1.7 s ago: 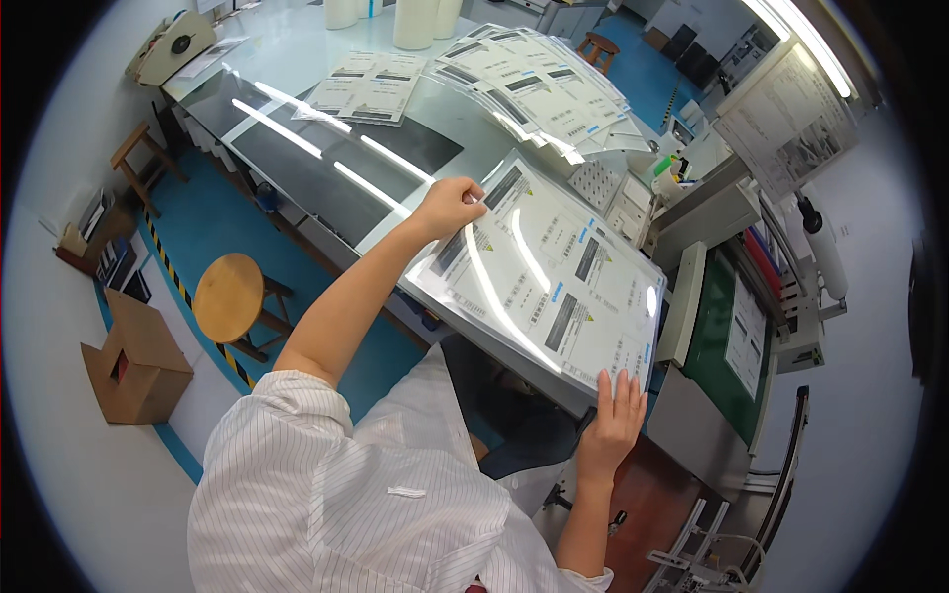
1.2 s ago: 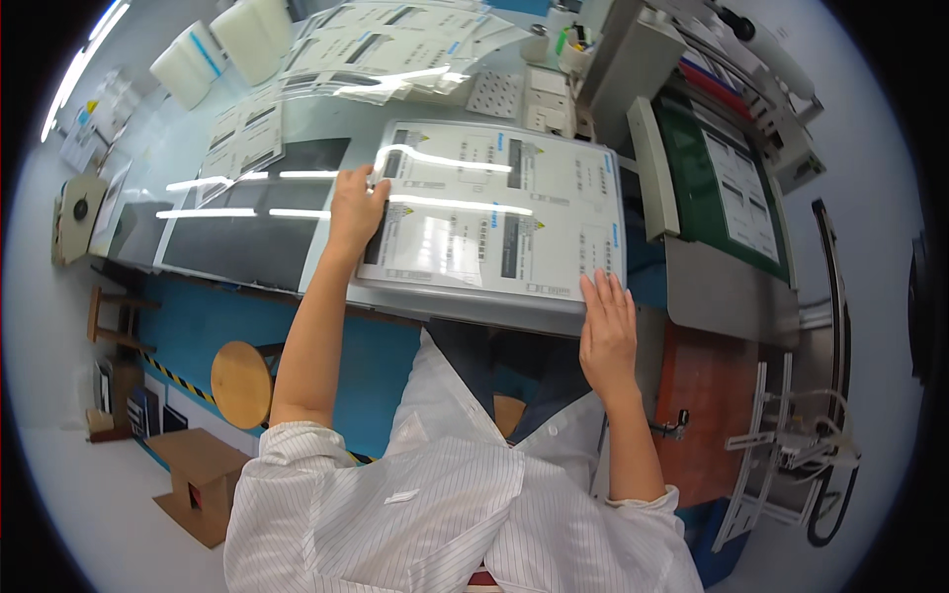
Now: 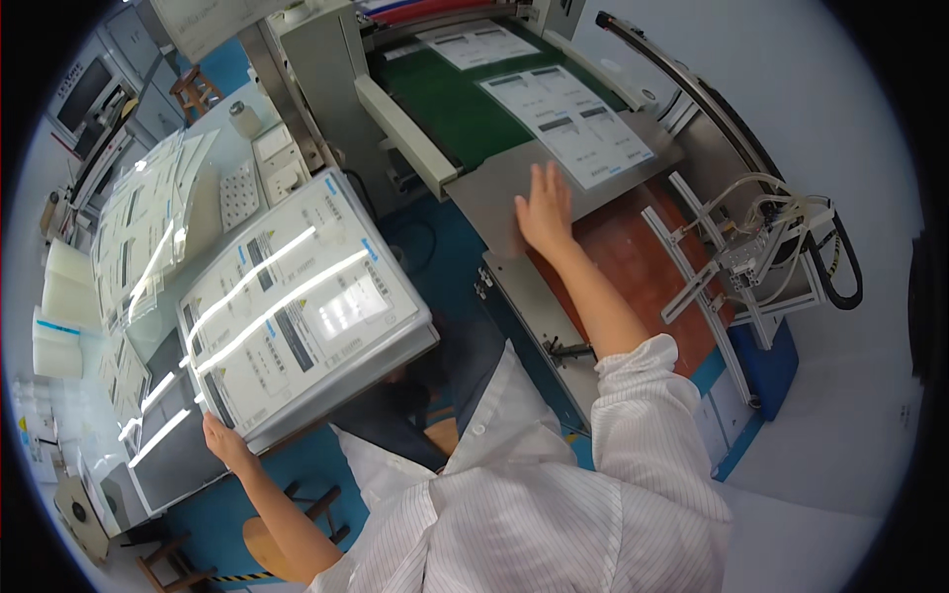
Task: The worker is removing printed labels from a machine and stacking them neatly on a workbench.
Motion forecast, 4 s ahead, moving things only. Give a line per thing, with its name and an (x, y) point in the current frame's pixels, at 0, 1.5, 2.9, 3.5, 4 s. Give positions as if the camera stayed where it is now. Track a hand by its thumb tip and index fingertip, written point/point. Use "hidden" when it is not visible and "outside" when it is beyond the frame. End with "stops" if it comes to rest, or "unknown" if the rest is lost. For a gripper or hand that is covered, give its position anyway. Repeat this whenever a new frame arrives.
printed label sheet: (566, 122) (289, 309) (301, 299) stops
printed label sheet: (482, 46) (482, 46) (482, 46) (482, 46) (580, 134)
left hand: (205, 411)/(216, 403) (186, 409)/(209, 390) (226, 420)/(216, 411) (215, 387)/(199, 378) (221, 386)/(202, 374)
right hand: (525, 198)/(538, 168) (436, 353)/(408, 355) (453, 290)/(435, 265) (539, 193)/(560, 174) (562, 172)/(580, 158)

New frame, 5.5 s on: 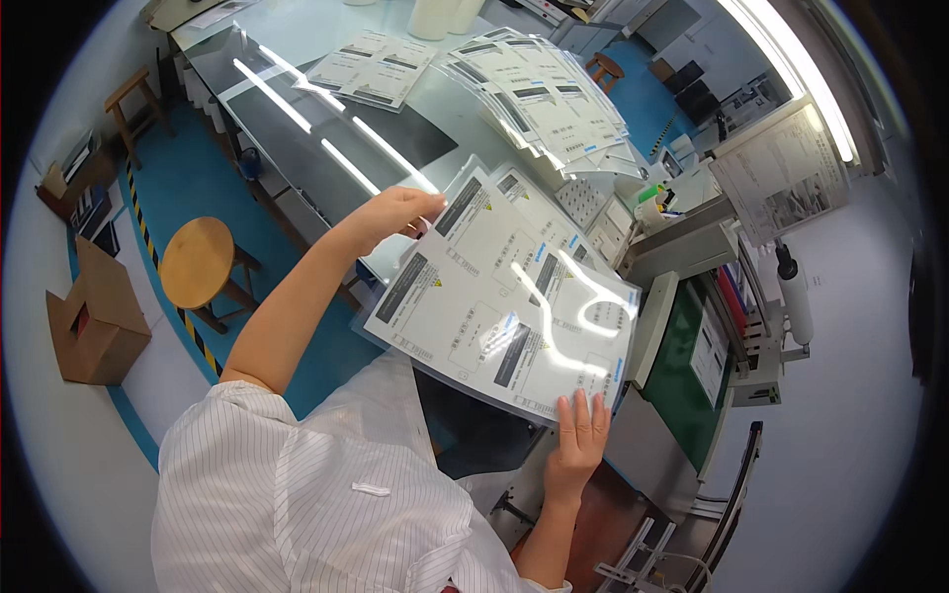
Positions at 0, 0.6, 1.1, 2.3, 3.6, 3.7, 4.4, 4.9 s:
printed label sheet: (501, 296) (526, 284) (533, 286) (533, 290) (533, 290) (533, 290) hidden hidden
printed label sheet: (709, 357) (709, 357) (709, 357) (709, 357) (662, 435) (649, 428) (530, 290) (529, 287)
left hand: (435, 192)/(443, 213) (482, 196)/(481, 183) (477, 193)/(467, 192) (444, 208)/(429, 183) (470, 227)/(456, 205) (470, 224)/(462, 201) (424, 236)/(415, 242) (414, 237)/(393, 243)
right hand: (574, 427)/(564, 401) (567, 414)/(571, 381) (567, 403)/(586, 381) (646, 442)/(662, 451) (630, 461)/(641, 444) (635, 454)/(647, 433) (570, 418)/(565, 389) (552, 409)/(557, 381)

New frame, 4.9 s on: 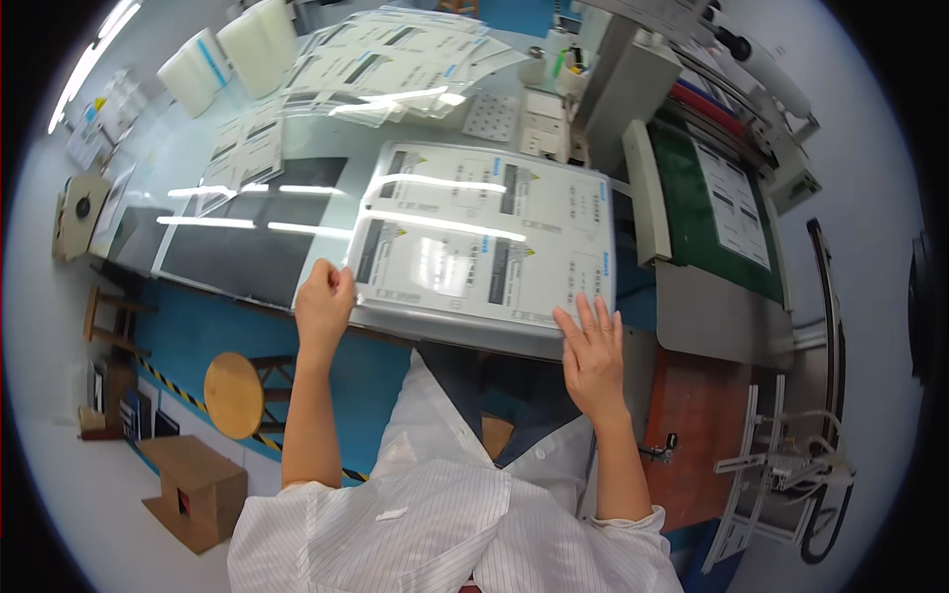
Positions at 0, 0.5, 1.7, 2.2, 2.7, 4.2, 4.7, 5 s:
printed label sheet: (733, 205) (733, 205) (733, 205) (783, 301) (750, 290) (474, 236) (489, 235) (488, 234)
left hand: (344, 270)/(332, 286) (348, 253)/(334, 248) (351, 227)/(347, 238) (346, 230)/(342, 242) (364, 228)/(355, 240) (362, 233)/(348, 243) (353, 233)/(345, 225) (343, 234)/(339, 226)
right hand: (577, 340)/(563, 309) (577, 331)/(611, 294) (700, 324)/(719, 312) (705, 342)/(724, 325) (736, 331)/(736, 316) (592, 338)/(571, 310) (585, 339)/(568, 309) (600, 336)/(596, 307)

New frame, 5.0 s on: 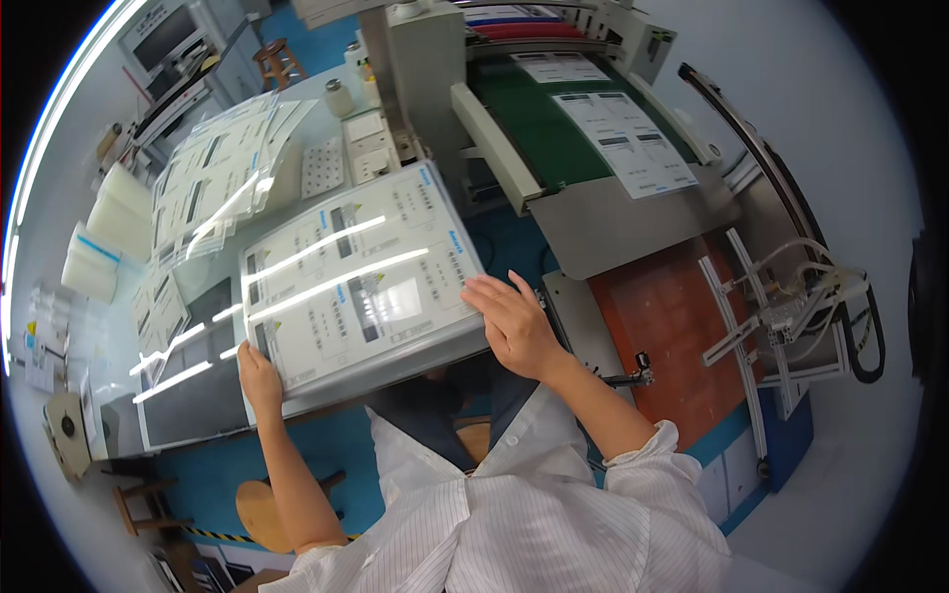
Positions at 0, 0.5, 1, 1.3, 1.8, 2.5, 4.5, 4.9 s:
printed label sheet: (626, 141) (626, 141) (648, 169) (635, 191) (636, 222) (339, 306) (360, 287) (360, 287)
printed label sheet: (560, 67) (560, 67) (560, 67) (560, 67) (560, 67) (560, 67) (560, 67) (632, 158)
left hand: (250, 347)/(247, 341) (247, 351)/(244, 345) (248, 353)/(247, 347) (252, 353)/(251, 348) (257, 344)/(261, 341) (247, 344)/(267, 349) (249, 344)/(239, 344) (253, 343)/(242, 346)
right hand: (492, 314)/(471, 290) (610, 213)/(631, 196) (620, 201)/(644, 191) (599, 239)/(628, 222) (604, 268)/(605, 245) (494, 318)/(454, 319) (600, 188)/(618, 175) (603, 186)/(622, 173)

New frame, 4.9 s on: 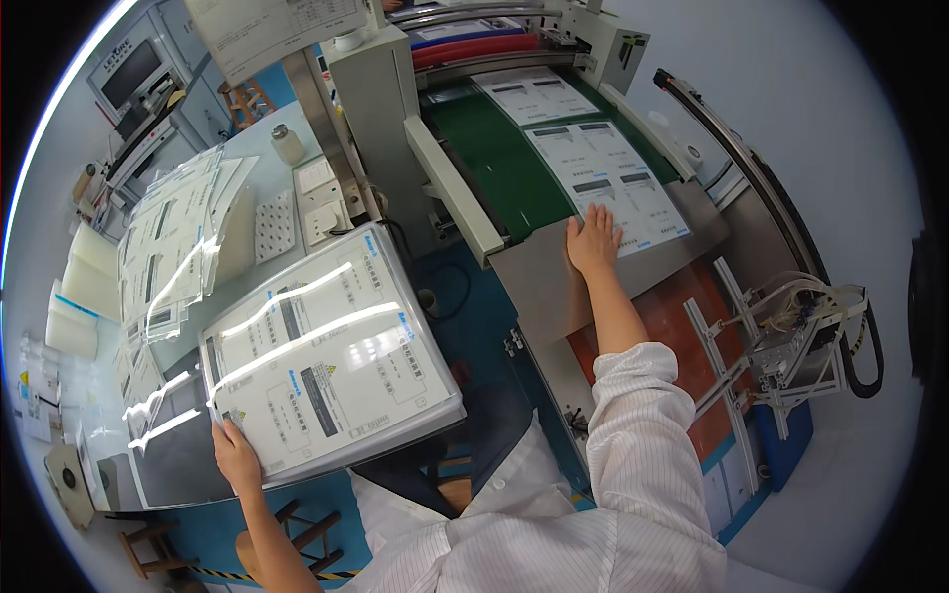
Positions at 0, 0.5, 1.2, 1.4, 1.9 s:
printed label sheet: (607, 184) (595, 245) (384, 254) (337, 352) (328, 339)
left hand: (226, 422)/(217, 421) (229, 422)/(227, 422) (218, 427)/(218, 417) (208, 432)/(235, 426) (234, 439)/(233, 441)
right hand: (575, 220)/(596, 203) (546, 313)/(577, 281) (487, 409)/(442, 391) (451, 420)/(405, 419) (430, 404)/(402, 378)

